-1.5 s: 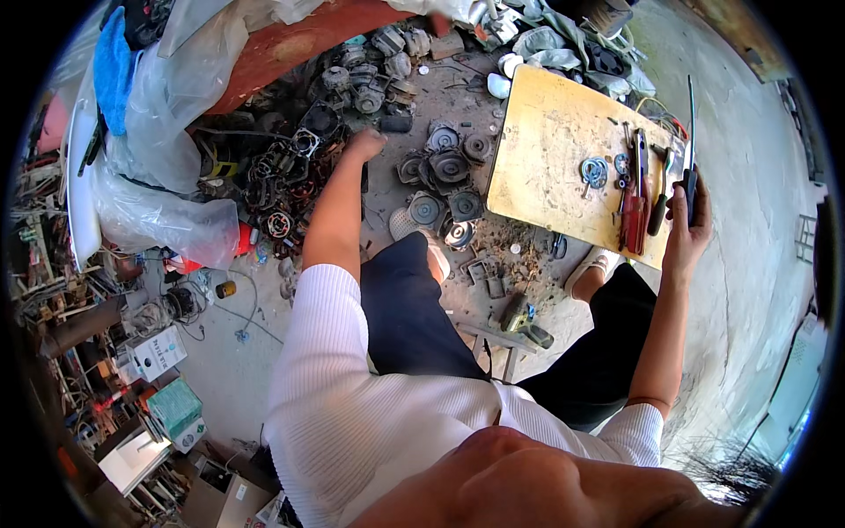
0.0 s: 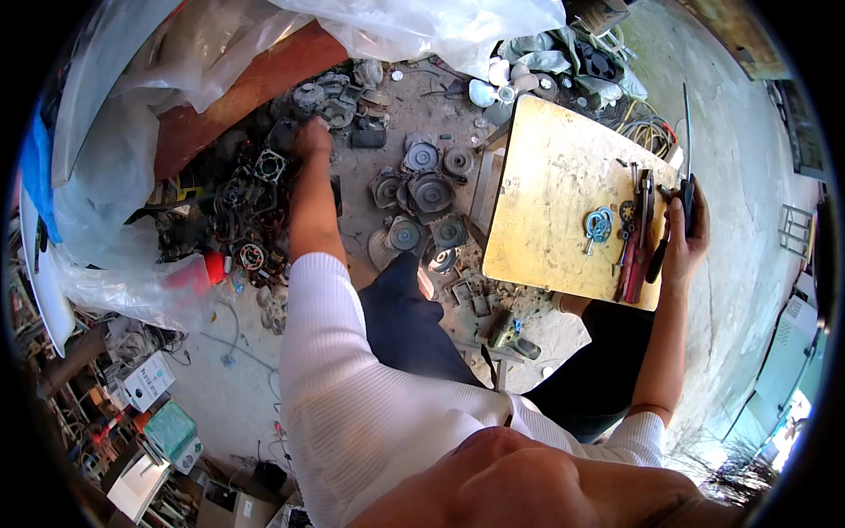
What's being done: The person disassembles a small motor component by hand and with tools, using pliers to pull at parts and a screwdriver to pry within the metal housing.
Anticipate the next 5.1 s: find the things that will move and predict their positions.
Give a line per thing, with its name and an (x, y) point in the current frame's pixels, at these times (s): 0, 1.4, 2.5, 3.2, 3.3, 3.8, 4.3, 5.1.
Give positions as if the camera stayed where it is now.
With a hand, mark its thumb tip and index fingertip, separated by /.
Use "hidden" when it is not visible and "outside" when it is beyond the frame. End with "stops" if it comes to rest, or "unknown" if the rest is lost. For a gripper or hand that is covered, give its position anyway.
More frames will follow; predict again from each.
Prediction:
small metal motor with U-shaped bracket: hidden (543, 226) (566, 234) (549, 248) (550, 252) (546, 261) (542, 258) (543, 269)
ratchet wrench with black handle: (661, 246) (661, 246) (667, 218) (632, 387) (622, 360) (607, 342) (594, 335) (576, 337)
long screwdriver with black handle: (688, 166) (673, 211) hidden hidden hidden hidden hidden hidden
left hand: (321, 128)/(320, 126) (473, 180)/(473, 166) (528, 211)/(528, 190) (520, 229)/(524, 194) (520, 233)/(525, 197) (520, 244)/(525, 206) (519, 241)/(524, 204) (520, 271)/(535, 200)
right hand: (676, 200)/(689, 179) (662, 238)/(677, 220) (653, 194)/(660, 197) (619, 322)/(622, 282) (604, 304)/(603, 263) (591, 295)/(587, 250) (575, 294)/(576, 249) (554, 302)/(563, 252)

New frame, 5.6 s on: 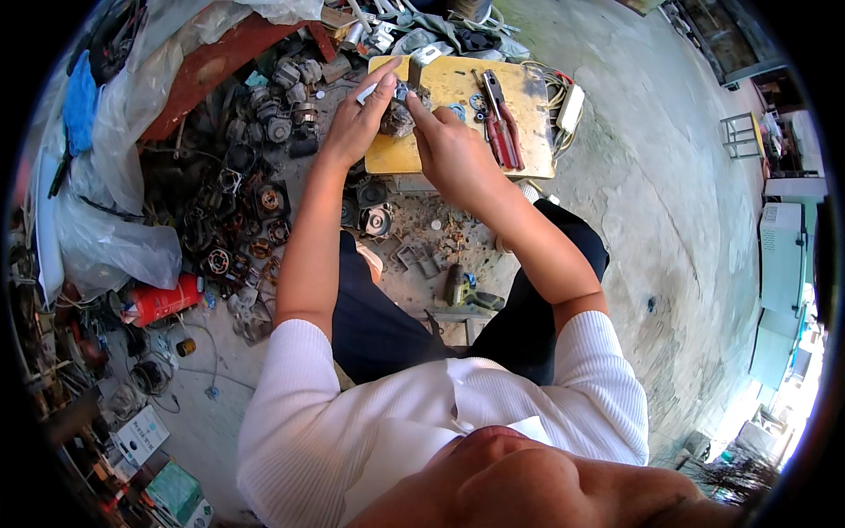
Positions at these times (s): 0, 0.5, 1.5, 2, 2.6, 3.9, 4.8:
ratchet wrench with black handle: (415, 116) (413, 114) (428, 109) (442, 94) (431, 118) stops
left hand: (391, 78)/(395, 59) (394, 78)/(404, 57) (394, 79)/(403, 61) (399, 82)/(416, 69) stops
right hand: (422, 137)/(416, 99) (414, 142)/(414, 96) (428, 123)/(408, 91) (446, 105)/(414, 88) (440, 136)/(421, 95) (422, 145)/(431, 99) (437, 136)/(432, 87)

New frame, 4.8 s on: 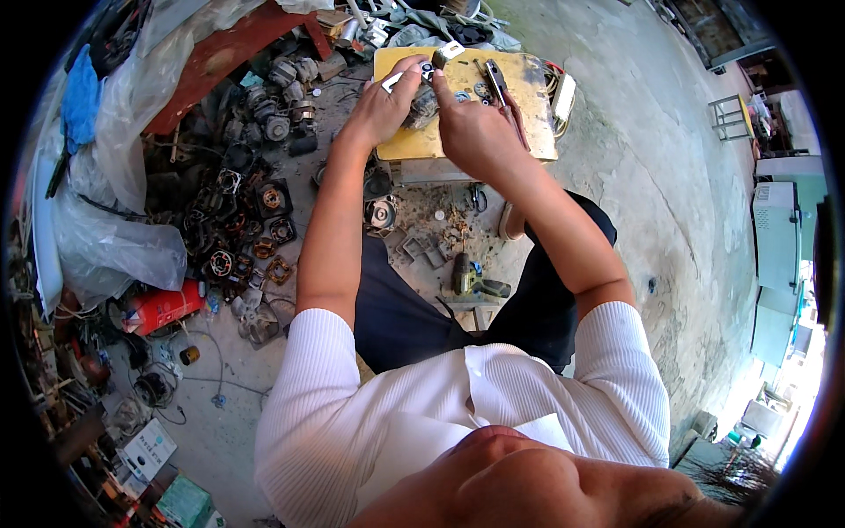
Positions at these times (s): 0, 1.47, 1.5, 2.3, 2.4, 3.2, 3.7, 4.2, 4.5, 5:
ratchet wrench with black handle: (441, 99) (423, 107) (424, 106) (443, 108) (446, 107) (441, 117) (465, 107) (470, 108) (456, 108) (435, 119)
right hand: (449, 121)/(443, 74) (425, 105)/(407, 111) (426, 105)/(407, 111) (443, 111)/(434, 94) (446, 110)/(437, 94) (439, 119)/(421, 128) (475, 106)/(457, 119) (486, 107)/(478, 131) (470, 107)/(446, 118) (436, 126)/(425, 142)

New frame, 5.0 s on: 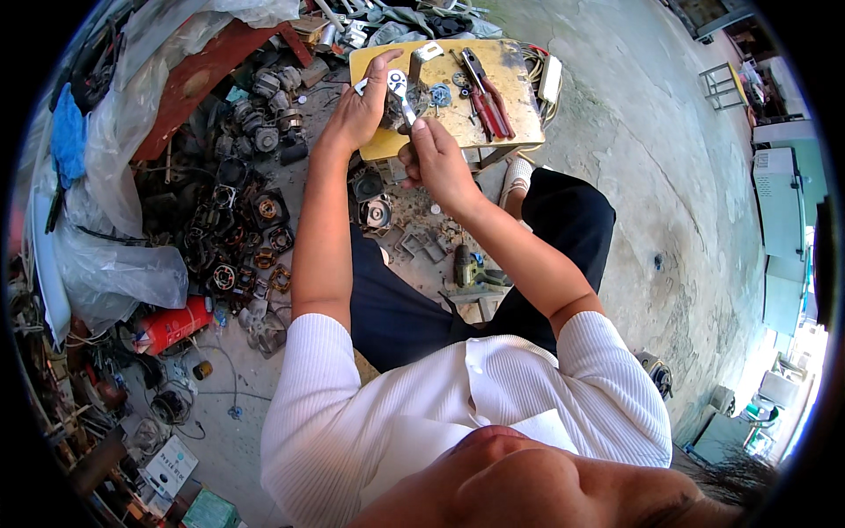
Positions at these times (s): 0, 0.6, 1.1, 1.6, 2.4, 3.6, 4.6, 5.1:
ratchet wrench with black handle: (409, 115) (404, 115) (444, 88) (520, 78) (510, 88) stops
left hand: (379, 61)/(395, 53) (376, 64)/(400, 68) (379, 61)/(401, 56) (386, 65)/(395, 72) (396, 99)/(394, 85) stops
right hand: (413, 121)/(405, 138) (401, 119)/(382, 125) (464, 87)/(452, 100) (520, 89)/(523, 85) (422, 84)/(415, 73) stops

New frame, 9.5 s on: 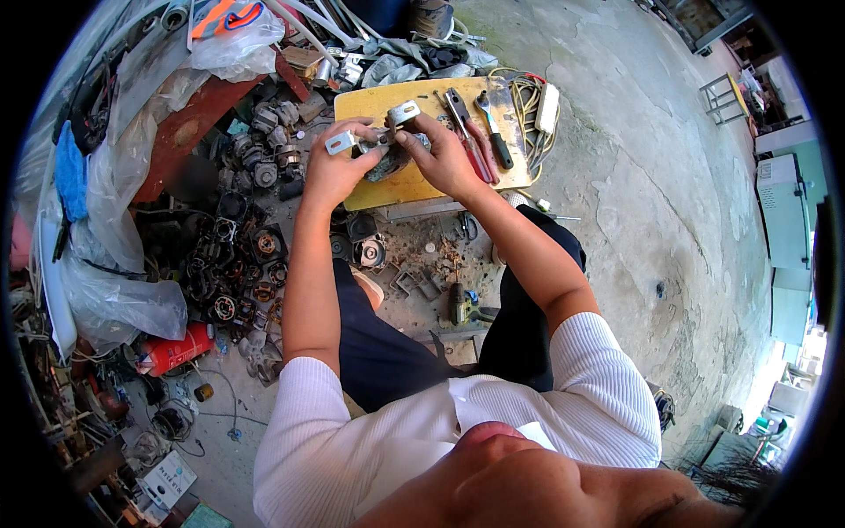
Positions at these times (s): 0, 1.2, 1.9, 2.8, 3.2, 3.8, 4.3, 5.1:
right hand: (398, 138)/(397, 125) (398, 137)/(397, 124) (398, 137)/(396, 123) (398, 139)/(396, 125) (399, 140)/(396, 126) (399, 139)/(397, 127) (398, 140)/(399, 127) (409, 157)/(388, 140)

